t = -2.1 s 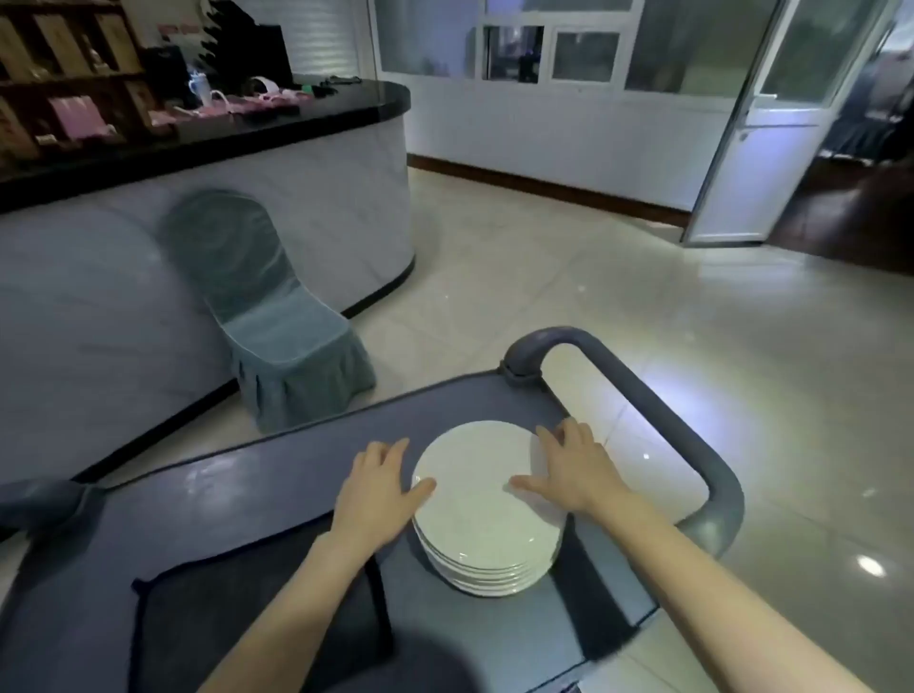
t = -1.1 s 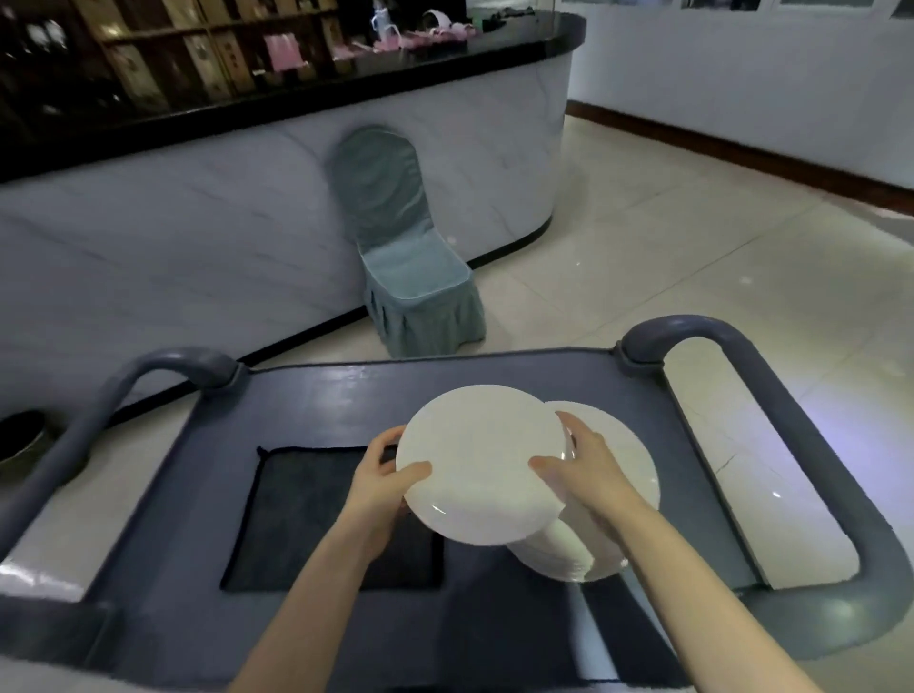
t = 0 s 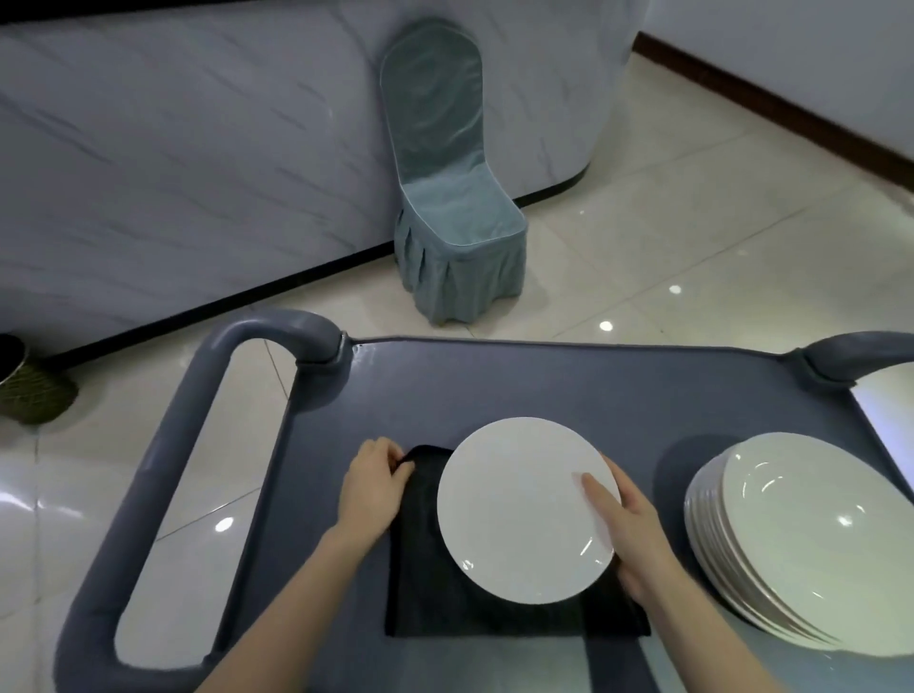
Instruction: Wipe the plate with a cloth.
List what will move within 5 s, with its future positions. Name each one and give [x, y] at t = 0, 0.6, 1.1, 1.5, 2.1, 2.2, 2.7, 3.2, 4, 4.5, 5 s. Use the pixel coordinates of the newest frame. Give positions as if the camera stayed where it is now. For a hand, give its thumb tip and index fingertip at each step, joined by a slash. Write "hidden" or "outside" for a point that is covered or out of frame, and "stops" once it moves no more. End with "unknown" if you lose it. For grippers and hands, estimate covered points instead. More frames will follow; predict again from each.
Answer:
white round plate: [527, 509] [539, 454] [563, 432] [590, 453] [600, 458] [609, 443] [595, 466] [583, 532] [576, 530] [639, 521] [620, 476]
purple and gray cloth: [457, 593] [528, 536] [523, 483] [539, 459] [539, 474] [558, 475] [498, 457] [499, 476] [469, 471] [531, 557] [529, 561]
left hand: [407, 460]/[400, 463] [537, 472]/[533, 485] [572, 537]/[618, 487] [538, 463]/[528, 397] [557, 443]/[540, 376] [567, 480]/[566, 411] [545, 426]/[538, 371] [582, 455]/[579, 400] [564, 414]/[555, 361] [576, 431]/[573, 431] [523, 420]/[528, 402]
right hand: [580, 477]/[577, 456] [593, 428]/[576, 426] [631, 417]/[611, 414] [666, 410]/[646, 410] [661, 414]/[648, 423] [686, 402]/[663, 404] [660, 415]/[648, 423] [623, 451]/[610, 449] [623, 447]/[610, 439] [632, 411]/[612, 414] [684, 385]/[665, 384]

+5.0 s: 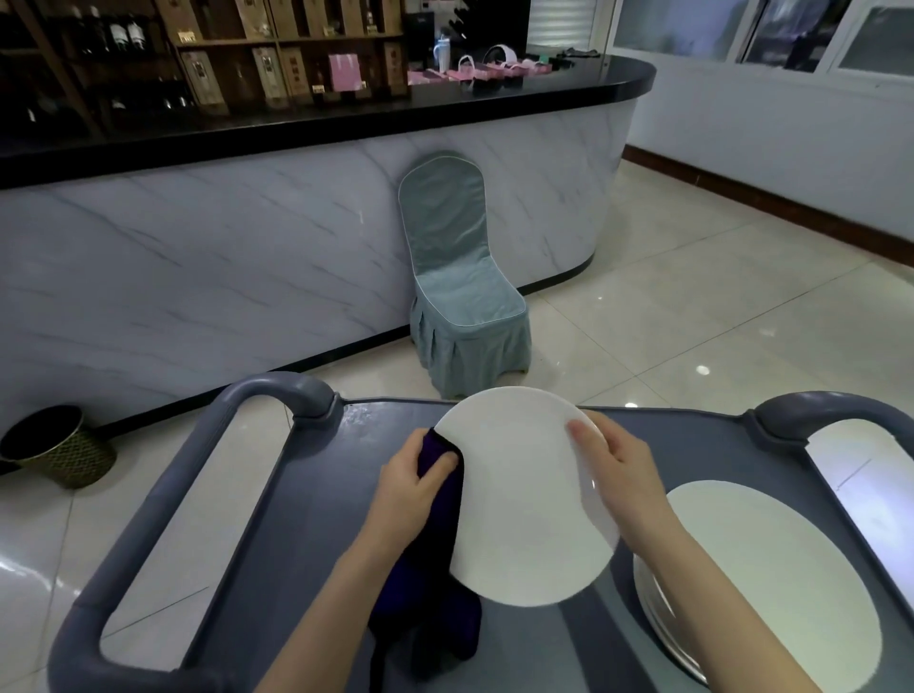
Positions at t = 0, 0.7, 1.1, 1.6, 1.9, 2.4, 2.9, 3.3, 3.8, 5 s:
white round plate: [521, 496] [519, 529] [504, 455] [531, 531] [516, 463] [517, 476] [500, 476] [488, 465] [513, 462] [495, 453]
purple and gray cloth: [428, 557] [413, 556] [461, 555] [425, 571] [438, 552] [428, 547] [412, 549] [428, 546] [433, 540] [469, 559]
left hand: [452, 452]/[454, 437] [472, 444]/[467, 448] [436, 460]/[441, 460] [494, 449]/[488, 453] [439, 441]/[449, 435] [445, 426]/[453, 429] [429, 420]/[438, 420] [416, 426]/[420, 431] [436, 430]/[445, 423] [421, 461]/[428, 461]
right hand: [571, 419]/[551, 416] [542, 432]/[526, 437] [588, 432]/[569, 426] [510, 434]/[529, 455] [570, 391]/[573, 429] [561, 397]/[559, 431] [545, 398]/[553, 436] [548, 401]/[544, 404] [555, 384]/[580, 428] [573, 432]/[551, 458]

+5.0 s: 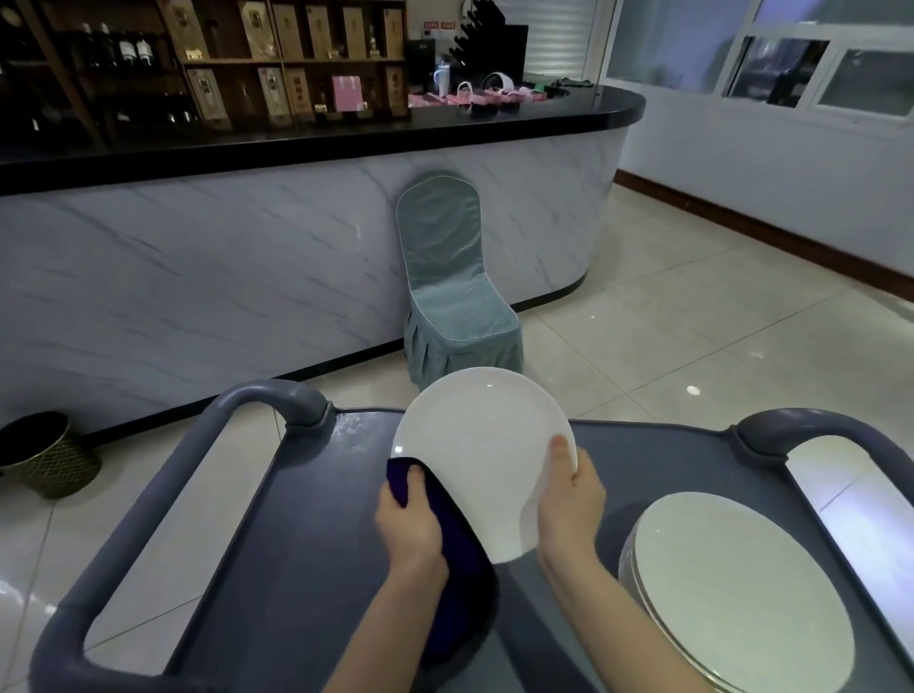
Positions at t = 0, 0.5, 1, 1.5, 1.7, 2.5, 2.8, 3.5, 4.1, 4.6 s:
white round plate: [484, 460] [507, 530] [475, 444] [495, 477] [472, 447] [476, 450] [458, 433] [525, 457] [525, 501] [529, 479]
purple and gray cloth: [457, 564] [406, 540] [434, 553] [408, 553] [456, 577] [409, 536] [452, 523] [420, 462] [447, 437] [436, 451]
left hand: [412, 468]/[418, 467] [480, 444]/[474, 450] [401, 435]/[410, 434] [414, 425]/[426, 429] [401, 457]/[406, 457] [401, 425]/[423, 436] [420, 385]/[442, 389] [502, 432]/[489, 359] [522, 438]/[536, 386] [494, 438]/[507, 385]
right hand: [559, 440]/[538, 465] [482, 428]/[515, 453] [544, 417]/[535, 432] [535, 392]/[556, 438] [551, 436]/[524, 446] [506, 497]/[491, 481] [486, 465]/[473, 464] [543, 417]/[535, 454] [549, 415]/[531, 445] [556, 430]/[542, 455]

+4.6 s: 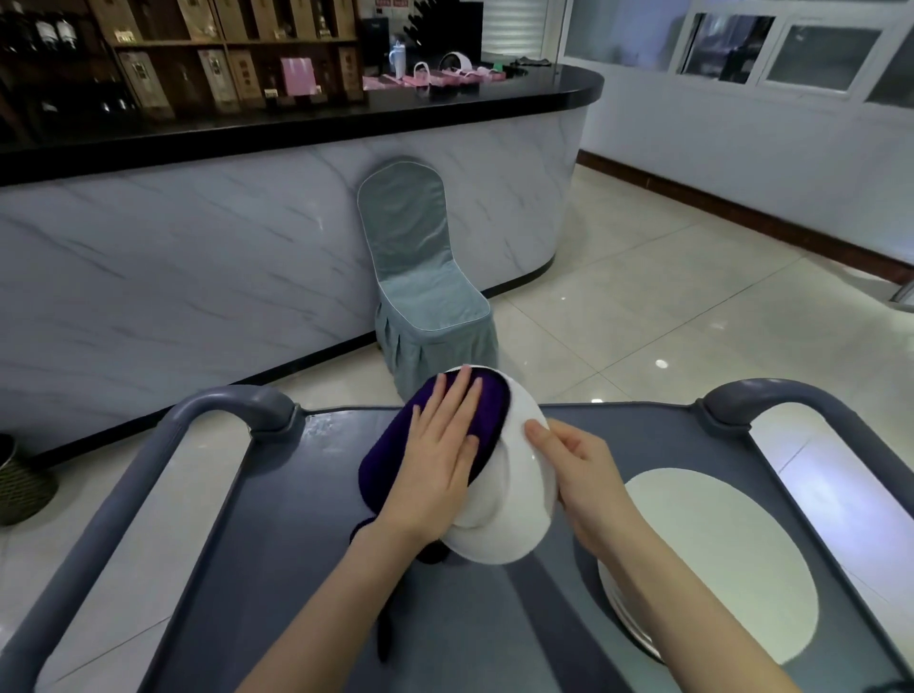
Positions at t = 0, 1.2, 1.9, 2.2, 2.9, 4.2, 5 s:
white round plate: [503, 472] [502, 397] [468, 400] [487, 450] [521, 426] [435, 484] [305, 546]
purple and gray cloth: [407, 450] [403, 518] [402, 507] [427, 458] [428, 508] [448, 555] [448, 555]
left hand: [465, 433]/[476, 377] [484, 503]/[486, 445] [497, 456]/[500, 402] [457, 421]/[448, 374] [527, 492]/[527, 435] [374, 493]/[373, 483] [234, 579]/[238, 556]
right hand: [528, 420]/[515, 446] [570, 384]/[550, 385] [515, 430]/[489, 437] [526, 427]/[506, 444] [569, 430]/[548, 434] [430, 543]/[416, 523] [375, 546]/[372, 540]

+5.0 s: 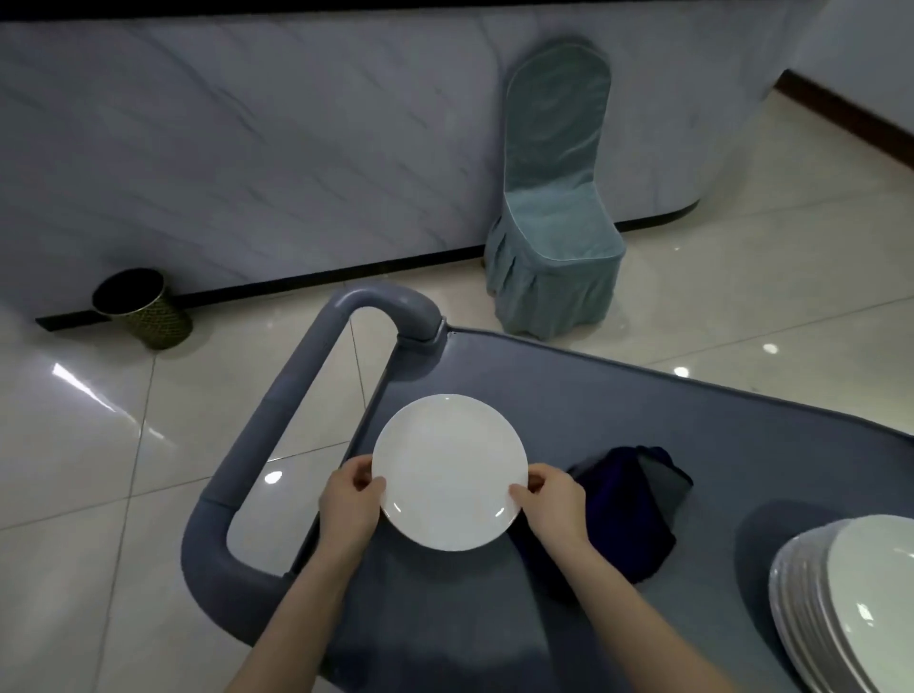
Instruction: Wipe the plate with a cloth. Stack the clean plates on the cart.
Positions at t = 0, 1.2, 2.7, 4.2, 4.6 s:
white round plate: [880, 607] [814, 593] [739, 552] [687, 476] [662, 495]
purple and gray cloth: [626, 509] [626, 509] [641, 541] [703, 507] [684, 520]
left hand: [382, 483]/[387, 462] [871, 608]/[850, 569] [655, 480]/[644, 480] [732, 569]/[756, 526] [751, 522]/[772, 460]
right hand: [518, 492]/[513, 484] outside outside [874, 542]/[890, 494] [834, 540]/[846, 489]

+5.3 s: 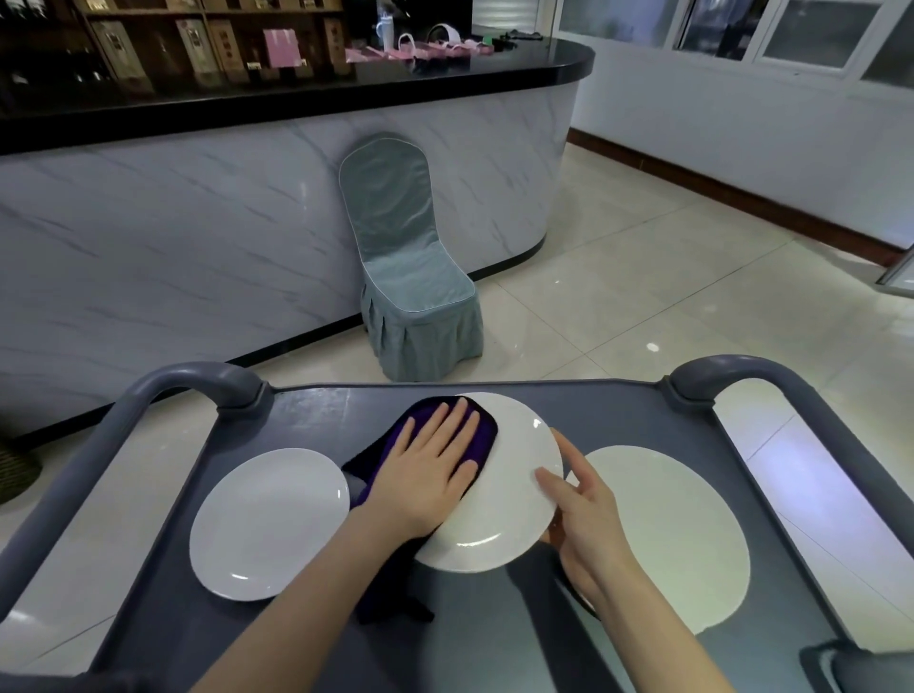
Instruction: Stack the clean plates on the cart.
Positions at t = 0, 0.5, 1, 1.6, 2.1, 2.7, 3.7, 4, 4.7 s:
white round plate: [486, 486] [507, 514] [496, 453] [497, 491] [501, 480] [505, 519] [504, 473] [505, 503] [483, 436]
purple and gray cloth: [407, 472] [408, 473] [398, 501] [403, 536] [403, 542] [401, 542] [402, 543] [398, 543] [424, 524]
left hand: [468, 456]/[473, 408] [499, 483]/[510, 429] [478, 528]/[489, 468] [456, 426]/[444, 424] [434, 425]/[432, 439] [470, 437]/[451, 452] [424, 421]/[423, 440] [457, 426]/[445, 444] [404, 418]/[416, 436]
right hand: [535, 473]/[535, 431] [523, 474]/[521, 428] [543, 461]/[545, 414] [527, 435]/[509, 410] [543, 416]/[528, 401] [508, 433]/[490, 427] [542, 387]/[535, 410] [505, 411]/[509, 435] [563, 399]/[541, 420]

